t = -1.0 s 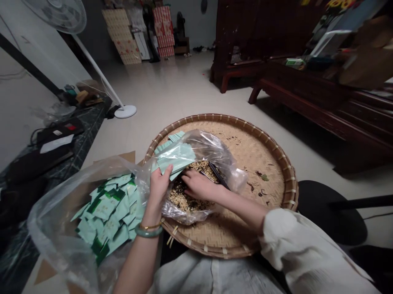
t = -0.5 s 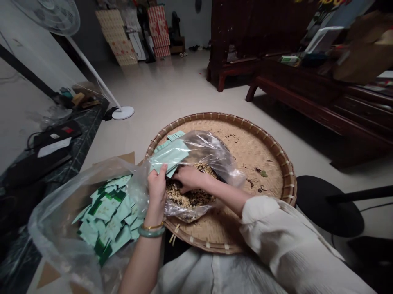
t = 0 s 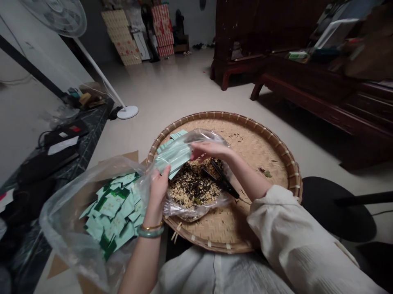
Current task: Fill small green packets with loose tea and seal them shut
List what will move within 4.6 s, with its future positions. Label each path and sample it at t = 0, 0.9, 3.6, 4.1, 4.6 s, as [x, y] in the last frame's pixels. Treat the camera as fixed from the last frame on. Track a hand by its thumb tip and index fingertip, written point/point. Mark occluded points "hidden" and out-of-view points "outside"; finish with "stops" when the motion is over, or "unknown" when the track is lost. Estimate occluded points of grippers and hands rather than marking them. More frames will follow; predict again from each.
stack of empty green packets: [174, 158] [169, 150] hidden [175, 157] [174, 162]
left hand: [171, 165]/[171, 167] [162, 159]/[163, 158] unknown
right hand: [189, 147]/[188, 158] [180, 163]/[180, 144] [185, 231]/[181, 234] [197, 165]/[195, 156] [189, 188]/[187, 168]

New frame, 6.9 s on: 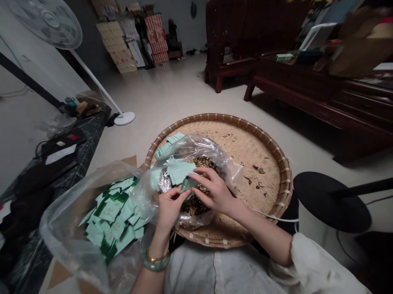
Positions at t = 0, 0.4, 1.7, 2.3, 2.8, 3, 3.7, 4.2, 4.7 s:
small green tea packet: [187, 186] [189, 191] [194, 199] [197, 201] [189, 198] [183, 198] [177, 199] [184, 194] [186, 193]
left hand: [190, 191]/[186, 198] [191, 194]/[187, 199] [185, 190]/[188, 194] [196, 207]/[195, 190] [190, 202]/[188, 191] [185, 204]/[180, 191] [180, 205]/[175, 193] [186, 199]/[182, 190] [188, 198]/[185, 188]
right hand: [196, 188]/[190, 175] [196, 188]/[191, 180] [198, 194]/[200, 207] [197, 194]/[203, 208] [207, 176]/[201, 173] [201, 190]/[193, 185] [191, 194]/[184, 187] [195, 182]/[193, 177] [205, 185]/[199, 173]

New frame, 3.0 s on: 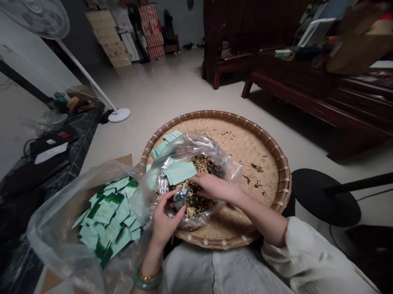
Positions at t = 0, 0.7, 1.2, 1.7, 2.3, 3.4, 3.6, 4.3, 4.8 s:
right hand: [199, 190]/[190, 185] [189, 194]/[181, 187] [193, 182]/[191, 177] [203, 186]/[196, 173] [199, 193]/[188, 191] [192, 193]/[183, 190] [193, 188]/[181, 189] [192, 189]/[182, 187] [187, 206]/[185, 197]

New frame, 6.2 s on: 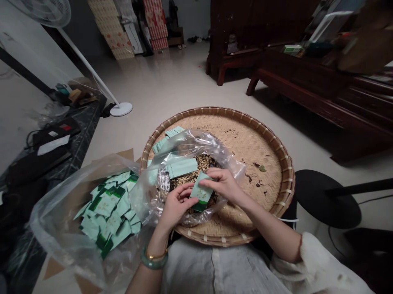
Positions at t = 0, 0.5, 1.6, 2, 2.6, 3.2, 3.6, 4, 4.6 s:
small green tea packet: [202, 191] [196, 199] [192, 200] [196, 197] [189, 194] [189, 194] [192, 197] [193, 198] [195, 199]
black handheld heat sealer: hidden hidden hidden hidden [218, 174] [214, 173] [207, 186] [206, 184] [208, 182]
left hand: [199, 199]/[196, 188] [197, 188]/[198, 189] [199, 207]/[202, 205] [200, 196]/[200, 195] [196, 192]/[195, 190] [194, 193]/[194, 191] [198, 194]/[197, 193] [199, 195]/[199, 196] [198, 193]/[200, 194]
right hand: [199, 182]/[201, 186] [199, 184]/[201, 186] [194, 206]/[198, 204] [210, 180]/[208, 171] [221, 184]/[220, 168] [213, 179]/[212, 173] [210, 192]/[205, 182] [208, 191]/[203, 183] [210, 188]/[206, 186]

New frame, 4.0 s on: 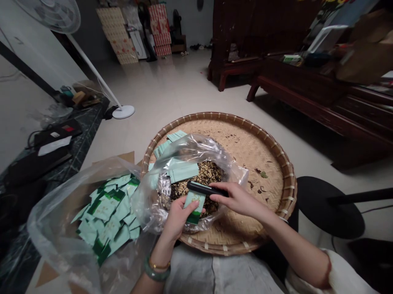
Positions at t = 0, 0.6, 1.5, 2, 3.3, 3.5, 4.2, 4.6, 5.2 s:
small green tea packet: [195, 203] [196, 204] [195, 204] [197, 204] [197, 208] [152, 198] hidden hidden hidden
small green tea packet: hidden hidden hidden hidden hidden hidden hidden [175, 177] [191, 198]
black handheld heat sealer: [208, 189] [210, 187] [210, 186] [210, 186] [229, 187] stops
left hand: [201, 201]/[200, 201] [199, 198]/[202, 200] [198, 198]/[200, 199] [199, 198]/[201, 199] [199, 205]/[201, 208] [148, 207]/[157, 186] [169, 188]/[166, 182] [169, 188]/[165, 182] [191, 195]/[187, 193]
right hand: [211, 197]/[205, 188] [212, 194]/[208, 191] [213, 194]/[210, 190] [213, 194]/[210, 190] [197, 180]/[202, 192] [190, 174]/[187, 176] [181, 181]/[178, 172] [181, 177]/[180, 177] [197, 189]/[188, 178]

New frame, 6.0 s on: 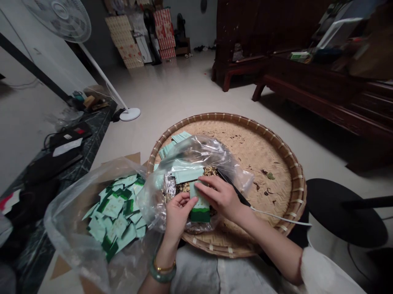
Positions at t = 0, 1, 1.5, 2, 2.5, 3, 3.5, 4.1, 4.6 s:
small green tea packet: [200, 202] [197, 198] [200, 190] [201, 194] [204, 194] [199, 197] [189, 197] [181, 200] [181, 199]
left hand: [198, 198]/[194, 197] [192, 196]/[192, 194] [190, 194]/[191, 195] [192, 193]/[194, 192] [200, 203]/[202, 185] [198, 204]/[200, 187] [190, 202]/[187, 189] [186, 205]/[178, 192] [185, 205]/[178, 193]
right hand: [204, 192]/[194, 182] [208, 191]/[208, 194] [208, 191]/[207, 194] [201, 198]/[198, 200] [204, 186]/[200, 196] [197, 195]/[203, 209] [210, 205]/[203, 187] [203, 206]/[193, 188] [203, 200]/[196, 191]

